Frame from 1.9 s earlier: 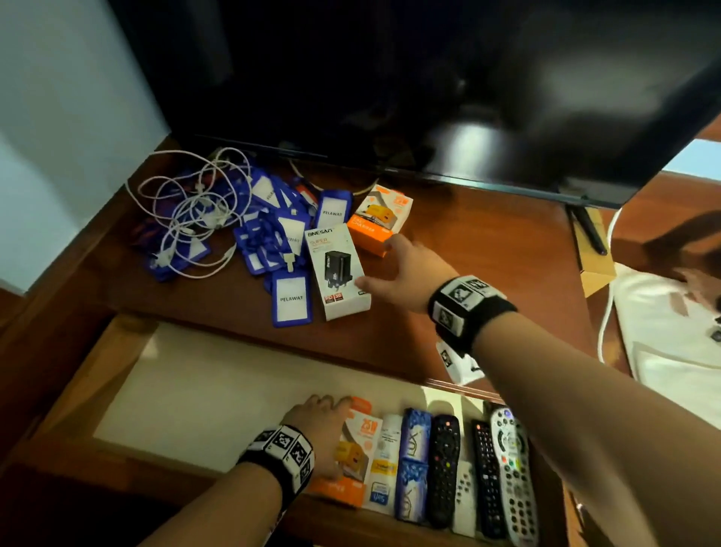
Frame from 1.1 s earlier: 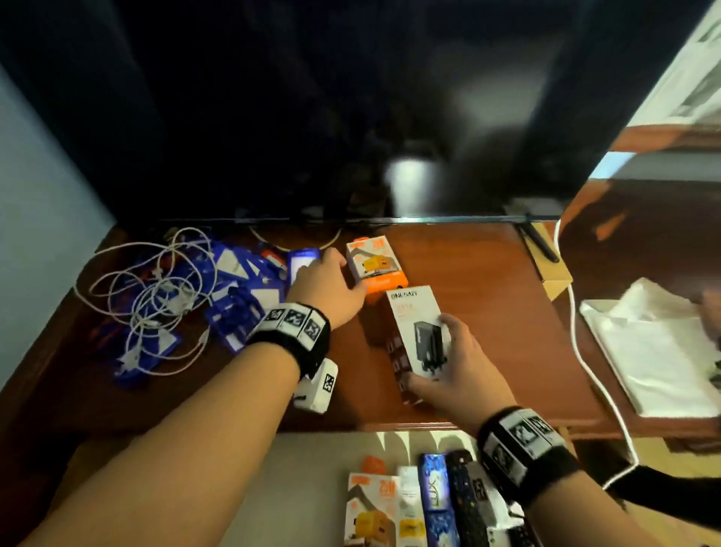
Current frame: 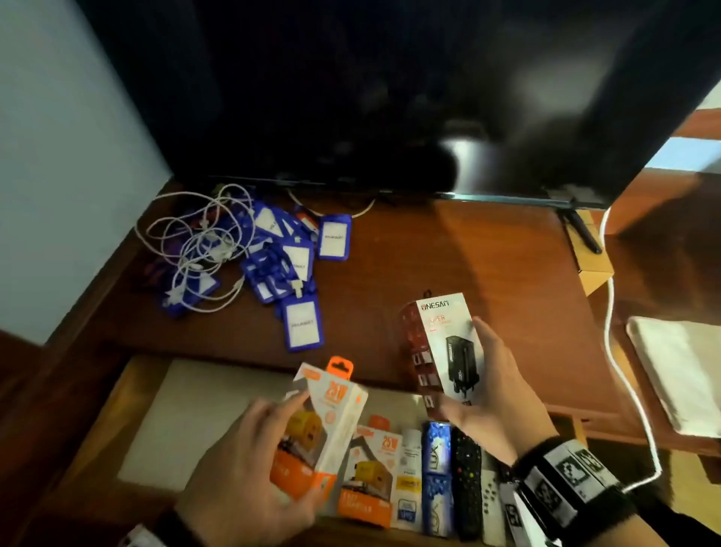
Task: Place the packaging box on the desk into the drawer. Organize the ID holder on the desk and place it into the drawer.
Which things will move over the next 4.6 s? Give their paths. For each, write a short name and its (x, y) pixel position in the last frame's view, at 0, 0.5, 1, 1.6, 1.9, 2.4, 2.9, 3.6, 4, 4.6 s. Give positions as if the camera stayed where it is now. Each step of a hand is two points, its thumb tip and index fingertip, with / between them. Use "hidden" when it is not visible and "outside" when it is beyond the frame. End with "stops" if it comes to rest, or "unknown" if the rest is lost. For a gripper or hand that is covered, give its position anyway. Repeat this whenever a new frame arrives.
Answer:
white ONESAM charger box: (446, 350) (373, 393) (360, 413) (285, 445) (227, 452) (235, 449) (258, 462) (267, 466) (254, 440) (254, 440)
orange and white charger box: (317, 430) (300, 450) (310, 464) (288, 466) stops
left hand: (329, 503)/(317, 388) (327, 483)/(298, 410) (323, 494)/(315, 417) (267, 454)/(277, 443) (173, 416)/(177, 416) (208, 416)/(207, 404) (282, 450)/(286, 396) (289, 448)/(291, 391) (276, 430)/(265, 408) (180, 332)/(175, 332)
right hand: (428, 404)/(473, 318) (375, 455)/(408, 348) (351, 468)/(407, 375) (290, 502)/(320, 400) (228, 501)/(252, 415) (236, 474)/(258, 418) (368, 477)/(384, 425) (386, 473)/(381, 426) (344, 426)/(358, 424) (271, 334)/(319, 313)

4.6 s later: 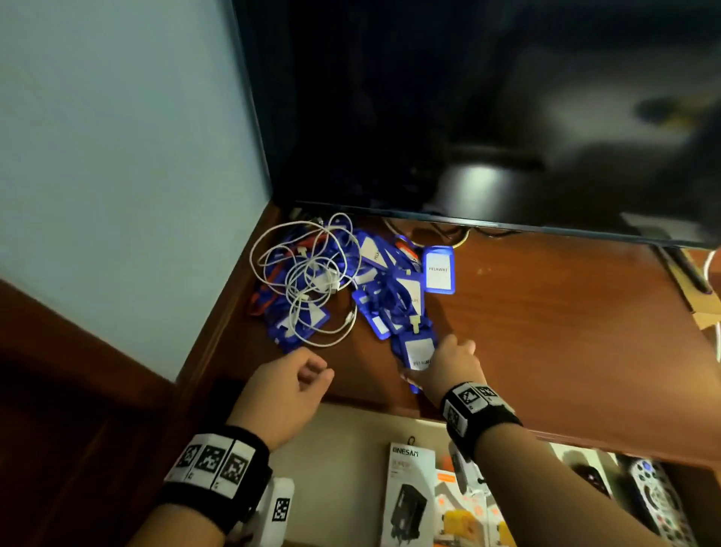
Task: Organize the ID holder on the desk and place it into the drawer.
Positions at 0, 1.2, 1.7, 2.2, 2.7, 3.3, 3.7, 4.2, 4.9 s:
blue ID holder with lanyard: (418, 352) (629, 115) (516, 289) outside (574, 477) (507, 388) (470, 404) (413, 366) (343, 467)
left hand: (330, 373)/(323, 373) (409, 251)/(421, 256) (560, 46)/(485, 106) (507, 311)/(464, 342) (515, 187)/(445, 233) (476, 295)/(423, 316) (424, 343)/(418, 352) (364, 341)/(382, 321) (344, 448)/(338, 450)
right hand: (399, 372)/(444, 351) (616, 123)/(650, 125) (483, 270)/(485, 261) outside (507, 396)/(504, 380) (460, 342)/(468, 339) (469, 374)/(470, 353) (416, 355)/(431, 355) (427, 399)/(435, 387)

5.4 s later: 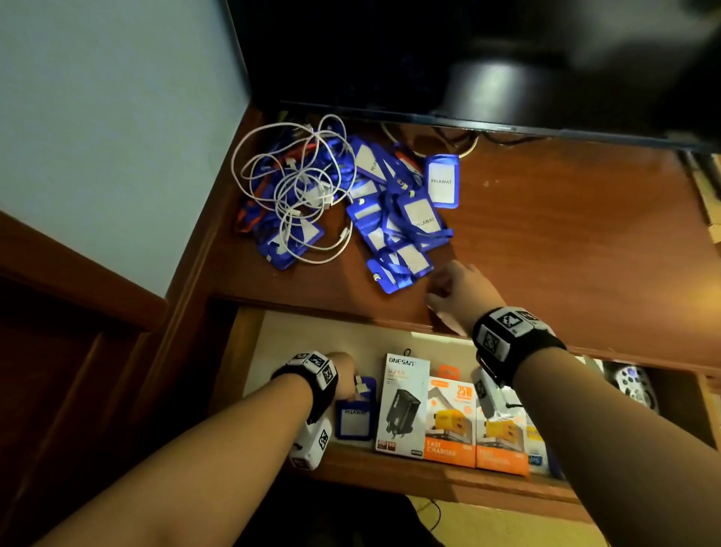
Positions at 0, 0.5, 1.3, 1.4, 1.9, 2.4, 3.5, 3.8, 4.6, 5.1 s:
blue ID holder with lanyard: (357, 411) (359, 416) (349, 429) (349, 429) (349, 429) (349, 429) (349, 429) hidden hidden hidden
blue ID holder with lanyard: (400, 266) (400, 266) (413, 247) (429, 223) (549, 41) (453, 188) (352, 379) (355, 409) stops
left hand: (355, 400)/(349, 395) (361, 403)/(352, 384) (350, 243)/(356, 228) (362, 209)/(369, 191) (439, 2)/(473, 75) (398, 166)/(402, 181) (352, 357)/(355, 348) (365, 389)/(364, 385) (362, 389)/(364, 364) (351, 327)/(351, 322)
right hand: (432, 298)/(434, 283) (416, 264)/(445, 257) (408, 251)/(423, 237) (428, 225)/(436, 207) (569, 56)/(607, 64) (449, 206)/(485, 183) (375, 366)/(389, 368) (427, 332)/(429, 328) (423, 249)/(434, 239) (416, 225)/(435, 220)

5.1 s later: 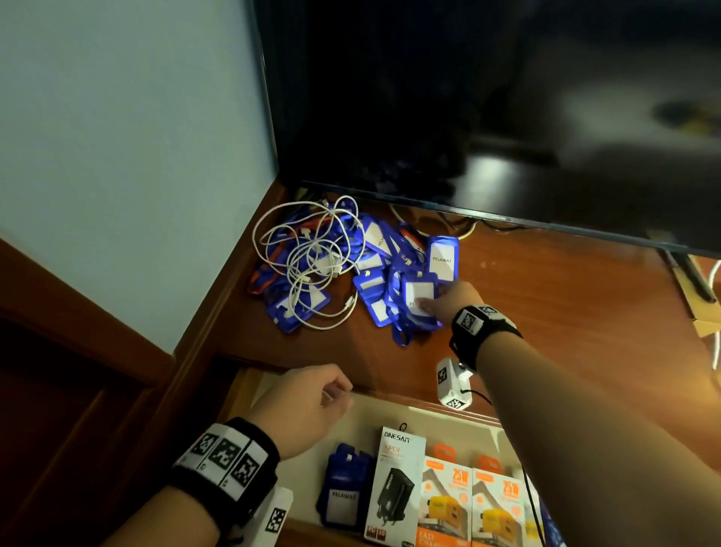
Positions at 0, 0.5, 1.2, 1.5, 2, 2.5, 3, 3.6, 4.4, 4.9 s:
blue ID holder with lanyard: (420, 298) (507, 201) outside (605, 190) (421, 316) (503, 189) (394, 370) (414, 324) (323, 468) (303, 486)
left hand: (349, 399)/(350, 394) (434, 269)/(412, 242) (481, 177)/(479, 201) (433, 250)/(430, 256) (433, 240)/(394, 253) (414, 283)/(385, 329) (399, 256)/(365, 274) (392, 325)/(364, 335) (337, 458)/(319, 443) (315, 478)/(312, 447)
right hand: (417, 299)/(435, 295) (510, 191)/(527, 206) outside (600, 190)/(606, 174) (428, 310)/(425, 290) (514, 208)/(515, 201) (415, 361)/(408, 347) (417, 315)/(425, 322) (368, 445)/(371, 444) (393, 416)/(390, 415)

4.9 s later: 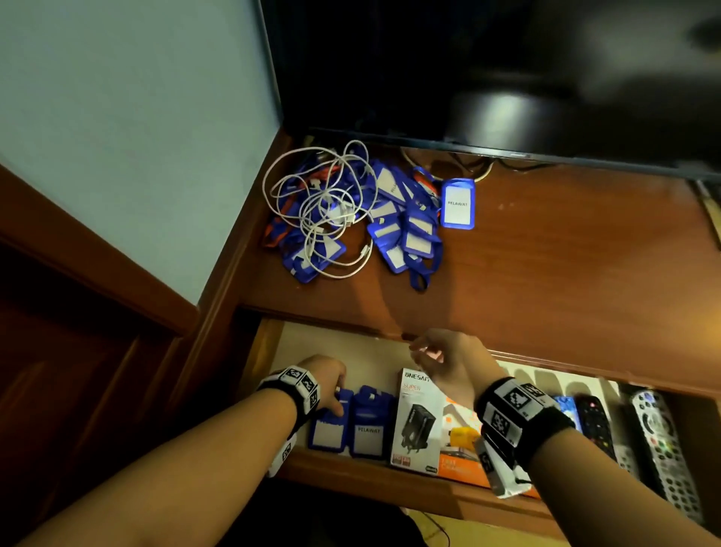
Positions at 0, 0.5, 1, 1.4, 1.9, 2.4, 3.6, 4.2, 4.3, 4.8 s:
blue ID holder with lanyard: (457, 204) (457, 204) (456, 204) (489, 208) outside outside (537, 192) (574, 132) (499, 220) (389, 362)
left hand: (341, 415)/(336, 389) (342, 411)/(332, 378) (355, 332)/(337, 339) (410, 242)/(414, 202) (583, 191)/(587, 199) outside/(602, 161) outside/(470, 9) (536, 188)/(483, 208) (495, 190)/(454, 194) (389, 323)/(388, 332)
right hand: (415, 354)/(411, 354) (439, 244)/(438, 244) (446, 220)/(477, 227) (506, 212)/(513, 206) outside outside (576, 167)/(593, 182) (567, 140)/(593, 155) (507, 201)/(523, 211) (411, 348)/(428, 358)

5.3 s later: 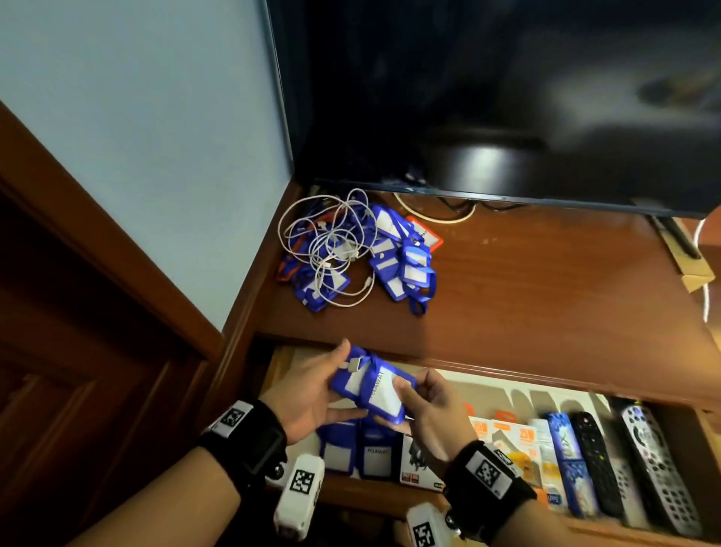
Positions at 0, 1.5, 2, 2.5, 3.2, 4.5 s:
blue ID holder with lanyard: (373, 385) (341, 414) (346, 436) stops
blue ID holder with lanyard: (416, 267) (414, 258) (437, 255) (463, 243) (529, 148) (376, 388)
left hand: (352, 349)/(369, 361) (345, 419)/(334, 387) (357, 416)/(349, 397) (396, 341)/(378, 356) (494, 205)/(506, 213) (372, 380)/(365, 368)
right hand: (385, 377)/(400, 394) (404, 266)/(443, 251) (421, 273)/(440, 269) (460, 265)/(476, 241) (561, 175)/(562, 126) (373, 406)/(378, 401)

